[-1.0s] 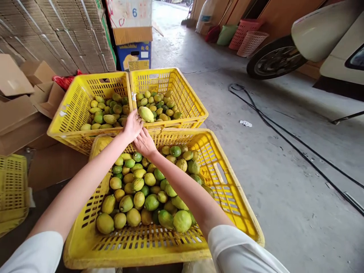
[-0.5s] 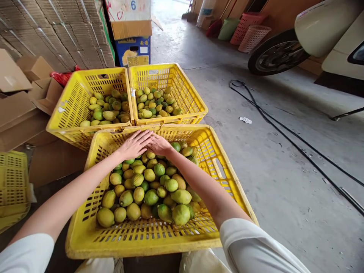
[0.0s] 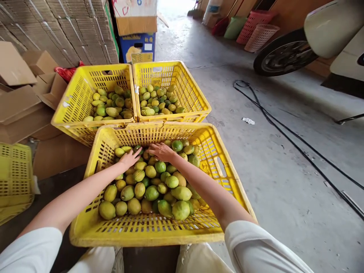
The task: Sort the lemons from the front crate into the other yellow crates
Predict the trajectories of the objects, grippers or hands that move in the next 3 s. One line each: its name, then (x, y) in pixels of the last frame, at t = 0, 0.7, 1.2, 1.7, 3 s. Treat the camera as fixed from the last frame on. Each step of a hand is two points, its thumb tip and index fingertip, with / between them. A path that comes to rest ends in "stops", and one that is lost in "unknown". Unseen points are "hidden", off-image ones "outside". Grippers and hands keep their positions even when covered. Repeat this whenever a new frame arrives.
green lemon: (137, 150) (140, 143) (125, 121) (126, 145) (144, 174)
yellowish lemon: hidden (153, 144) (173, 124) (180, 148) hidden
left hand: (133, 162)/(141, 160) (146, 151)/(145, 145) (120, 116)/(123, 114) (126, 133)/(135, 136) (149, 161)/(145, 163)
right hand: (154, 157)/(147, 151) (150, 149)/(148, 141) (172, 113)/(163, 113) (175, 126)/(176, 133) unknown

